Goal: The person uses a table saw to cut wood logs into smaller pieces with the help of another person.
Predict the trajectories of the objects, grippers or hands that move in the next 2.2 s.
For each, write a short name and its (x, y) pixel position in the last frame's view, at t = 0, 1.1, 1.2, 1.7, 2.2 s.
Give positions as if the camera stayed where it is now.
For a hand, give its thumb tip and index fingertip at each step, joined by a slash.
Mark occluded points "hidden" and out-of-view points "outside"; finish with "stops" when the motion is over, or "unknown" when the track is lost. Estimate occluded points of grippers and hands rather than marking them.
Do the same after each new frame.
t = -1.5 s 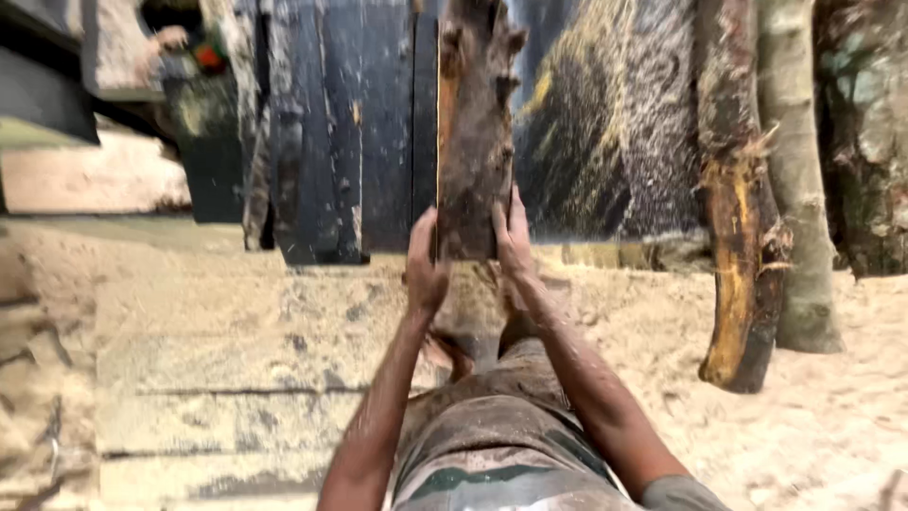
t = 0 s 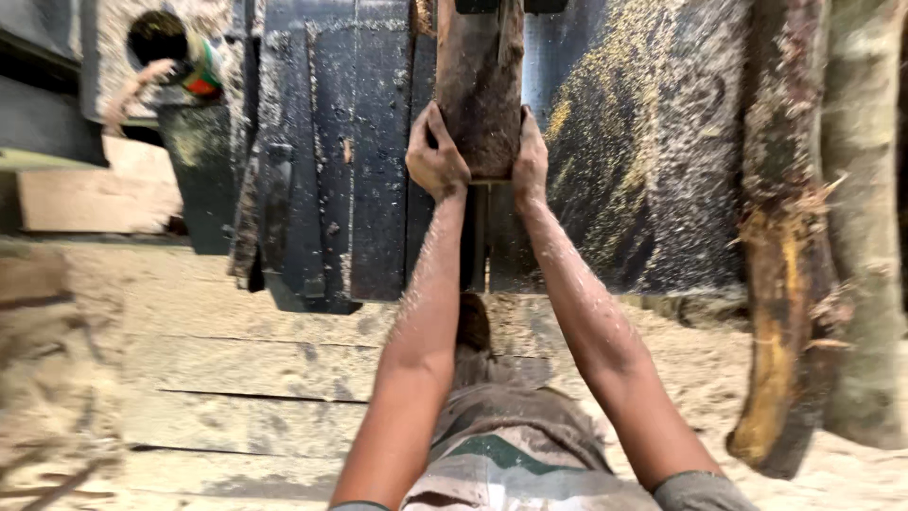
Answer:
bark-covered wood slab: (478, 88) outside outside hidden hidden
left hand: (430, 107)/(430, 101) (391, 252)/(390, 239) (388, 302)/(384, 288) (401, 361)/(405, 378) (427, 391)/(422, 391)
right hand: (534, 126)/(533, 109) (575, 243)/(600, 215) (571, 239)/(602, 213) (551, 249)/(584, 218) (613, 246)/(612, 228)

